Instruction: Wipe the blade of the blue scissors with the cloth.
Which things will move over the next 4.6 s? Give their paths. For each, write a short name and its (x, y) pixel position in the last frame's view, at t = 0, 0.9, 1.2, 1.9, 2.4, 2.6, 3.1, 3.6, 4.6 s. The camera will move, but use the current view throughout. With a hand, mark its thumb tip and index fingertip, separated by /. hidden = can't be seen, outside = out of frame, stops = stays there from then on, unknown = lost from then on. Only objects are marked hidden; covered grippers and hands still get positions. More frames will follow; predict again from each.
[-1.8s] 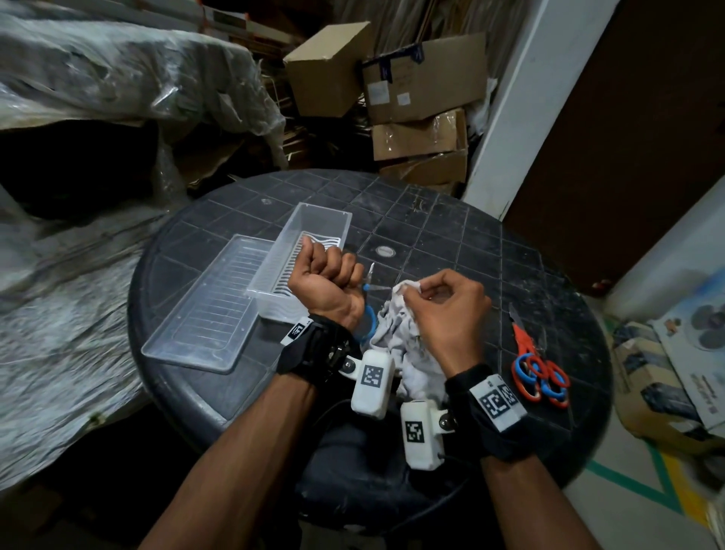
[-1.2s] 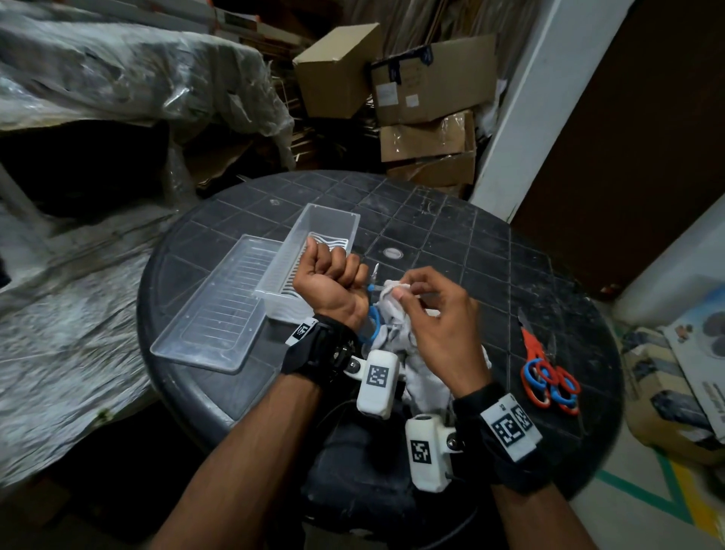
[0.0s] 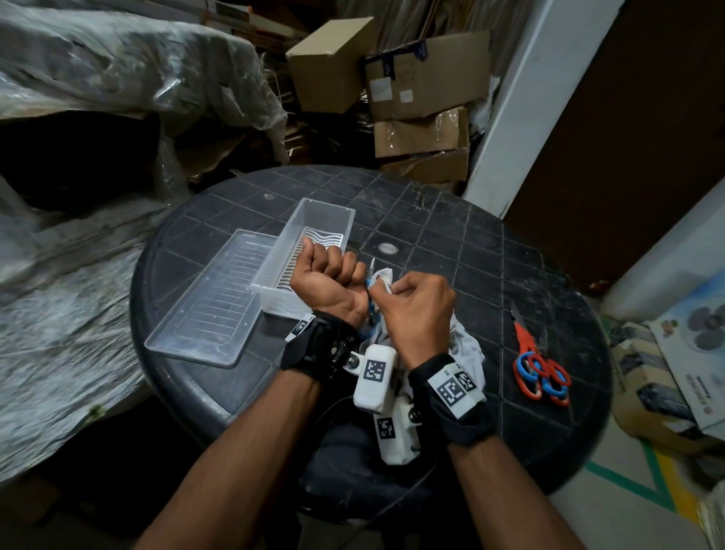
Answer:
small light-blue scissors: (370, 286) (376, 292) (363, 286) (365, 290) (370, 287) (371, 287) (363, 288) (366, 290) (381, 271)
white cloth: (436, 342) (439, 347) (414, 338) (430, 344) (439, 347) (440, 348) (412, 342) (423, 342) (416, 356)
left hand: (315, 242)/(320, 274) (319, 244)/(325, 275) (308, 238)/(312, 267) (312, 238)/(315, 270) (318, 240)/(322, 273) (319, 237)/(322, 272) (309, 239)/(313, 270) (310, 240)/(314, 270) (327, 218)/(342, 233)
right hand: (375, 281)/(385, 303) (390, 282)/(401, 305) (422, 282)/(427, 302) (371, 281)/(386, 295) (377, 283)/(388, 297) (381, 283)/(392, 297) (411, 281)/(419, 293) (372, 276)/(382, 287) (387, 294)/(385, 296)

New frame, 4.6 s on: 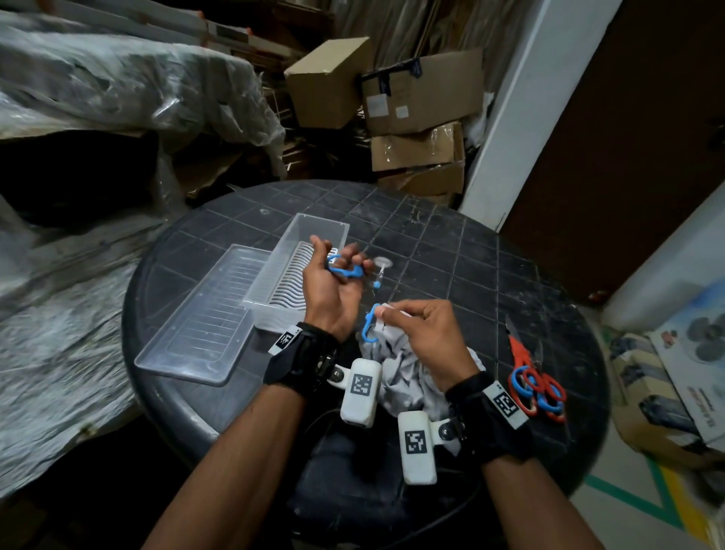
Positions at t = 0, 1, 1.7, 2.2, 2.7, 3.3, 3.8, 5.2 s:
small light-blue scissors: (373, 286) (415, 243) (366, 244) (368, 281) (369, 285) (364, 286) (366, 282) (360, 279)
white cloth: (408, 372) (410, 334) (413, 347) (412, 351) (401, 357) stops
left hand: (318, 234)/(333, 249) (398, 269)/(400, 266) (333, 245)/(341, 246) (313, 255)/(325, 272) (309, 249)/(317, 285) (308, 253)/(313, 290) (305, 252)/(310, 288) (301, 248)/(305, 284)
right hand: (379, 309)/(376, 311) (410, 272)/(407, 269) (417, 287)/(410, 293) (414, 287)/(409, 289) (374, 299)/(379, 294) (368, 291)/(373, 293) (371, 293)/(381, 284) (367, 293)/(367, 286)

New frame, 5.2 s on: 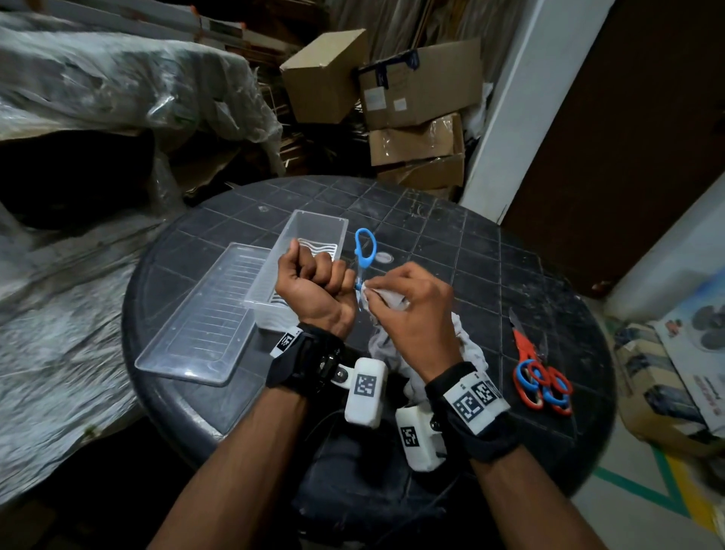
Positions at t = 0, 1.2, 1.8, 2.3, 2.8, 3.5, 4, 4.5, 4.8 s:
small light-blue scissors: (360, 276) (368, 280) (360, 275) (367, 283) (380, 290) (383, 287) (378, 290) (383, 301) (383, 301)
white cloth: (408, 354) (416, 362) (406, 350) (410, 356) (420, 365) (413, 353) (416, 359) (416, 380) (417, 386)
left hand: (300, 245)/(305, 282) (311, 249)/(312, 288) (301, 245)/(303, 282) (307, 247)/(309, 285) (324, 250)/(322, 288) (329, 244)/(324, 282) (334, 244)/(325, 281) (351, 250)/(334, 280) (347, 249)/(330, 278)
right hand: (368, 290)/(368, 283) (395, 307)/(389, 310) (381, 282)/(381, 279) (375, 299)/(370, 298) (389, 318)/(389, 319) (395, 289)/(394, 288) (375, 301)/(381, 314) (380, 316)/(374, 320) (387, 328)/(384, 331)

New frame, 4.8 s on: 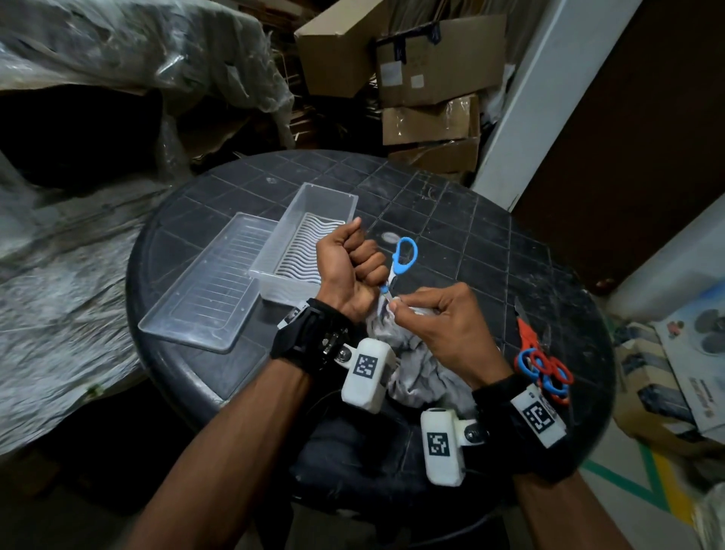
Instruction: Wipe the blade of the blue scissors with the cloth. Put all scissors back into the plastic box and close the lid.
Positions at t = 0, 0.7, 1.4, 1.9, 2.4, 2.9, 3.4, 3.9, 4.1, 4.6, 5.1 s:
small light-blue scissors: (391, 279) (377, 255) (408, 232) (487, 222) (460, 229) (329, 208) (312, 250) (310, 264) stops
white cloth: (419, 365) (416, 333) (447, 349) stops
small red scissors: (548, 359) (548, 359) (548, 359) (548, 359) (548, 359) (548, 359) (548, 359) (548, 359) (548, 359) (548, 359) (560, 378)
left hand: (357, 224)/(338, 252) (329, 212)/(328, 246) (370, 226)/(346, 202) (450, 246)/(454, 238) (445, 256)/(431, 247) (320, 222)/(311, 218) (304, 260)/(288, 245) (301, 247)/(294, 239) (305, 224)/(302, 216) (528, 288)/(532, 275) (570, 373)/(545, 358)
right hand: (393, 306)/(390, 308) (406, 267)/(401, 263) (418, 245)/(422, 220) (485, 227)/(486, 221) (464, 239)/(464, 226) (338, 220)/(343, 216) (325, 248)/(339, 239) (329, 240)/(331, 237) (336, 220)/(338, 220) (547, 279)/(546, 283) (560, 376)/(561, 375)

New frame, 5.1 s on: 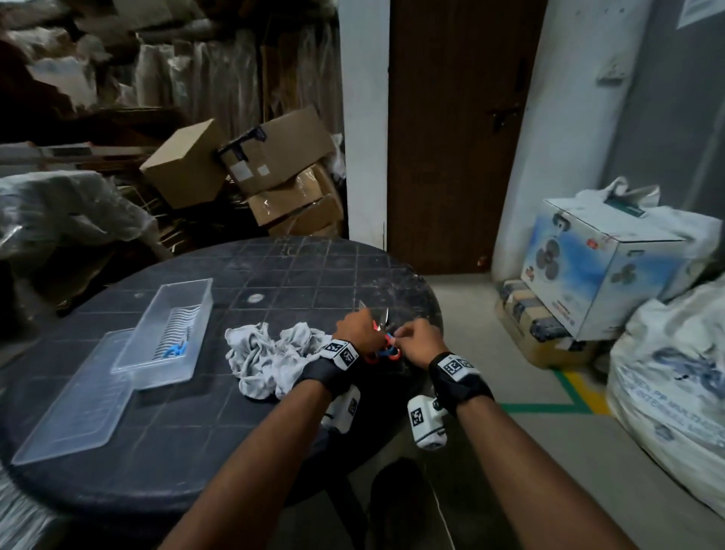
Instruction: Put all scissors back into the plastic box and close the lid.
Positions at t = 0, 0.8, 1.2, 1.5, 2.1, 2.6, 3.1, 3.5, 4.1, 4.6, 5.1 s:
small red scissors: (386, 342) (280, 289) (175, 310) (158, 334) (193, 344) (188, 344) (182, 344) stops
medium blue scissors: (389, 349) (389, 349) (389, 349) (389, 349) (389, 349) (389, 349) (389, 349) (376, 326) (356, 299) (275, 295) (242, 308)
large orange-red scissors: (376, 332) (376, 332) (376, 332) (376, 332) (376, 332) (376, 332) (376, 332) (376, 332) (369, 329) (357, 333) (357, 333)
left hand: (389, 336)/(374, 334) (280, 301)/(283, 293) (181, 317)/(180, 318) (149, 331)/(153, 335) (189, 341)/(180, 342) (187, 332)/(174, 313) (330, 322)/(333, 317) (385, 345)/(364, 327) (361, 289)/(367, 308) (277, 276)/(283, 284) (168, 289)/(167, 302)
right hand: (392, 342)/(395, 341) (340, 335)/(349, 330) (234, 319)/(241, 316) (161, 350)/(176, 333) (191, 369)/(195, 353) (194, 347)/(198, 340) (353, 311)/(351, 311) (389, 362)/(395, 353) (367, 351)/(383, 342) (318, 311)/(327, 309) (184, 351)/(192, 334)

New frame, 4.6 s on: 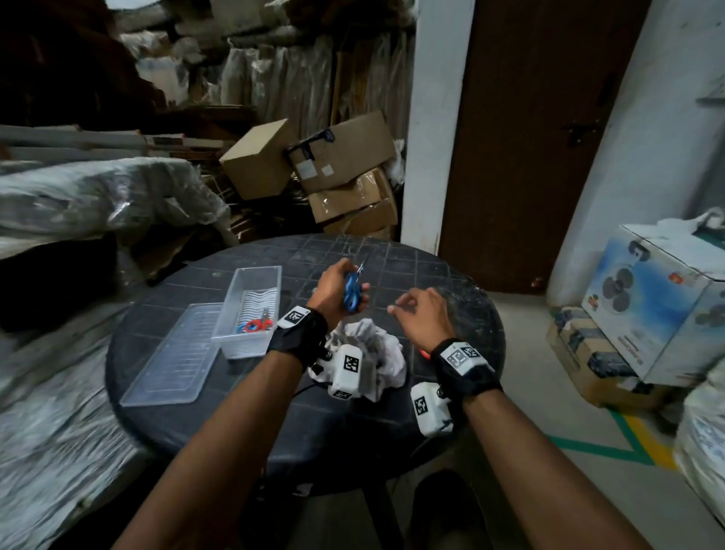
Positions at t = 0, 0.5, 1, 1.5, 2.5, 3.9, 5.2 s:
medium blue scissors: (353, 288) (319, 297) (290, 305) (265, 311) (251, 318) stops
large orange-red scissors: (424, 349) (424, 349) (424, 349) (424, 349) (426, 327) (256, 267) (242, 306)
left hand: (355, 271)/(359, 279) (256, 271)/(253, 283) (270, 301)/(261, 312) (264, 319)/(256, 315) (396, 303)/(395, 305) (226, 300)/(230, 302) (235, 308)/(234, 309)
right hand: (388, 309)/(396, 309) (266, 329)/(272, 315) (269, 333)/(270, 329) (270, 337)/(268, 333) (412, 354)/(435, 334) (254, 262)/(255, 279) (243, 313)/(257, 309)

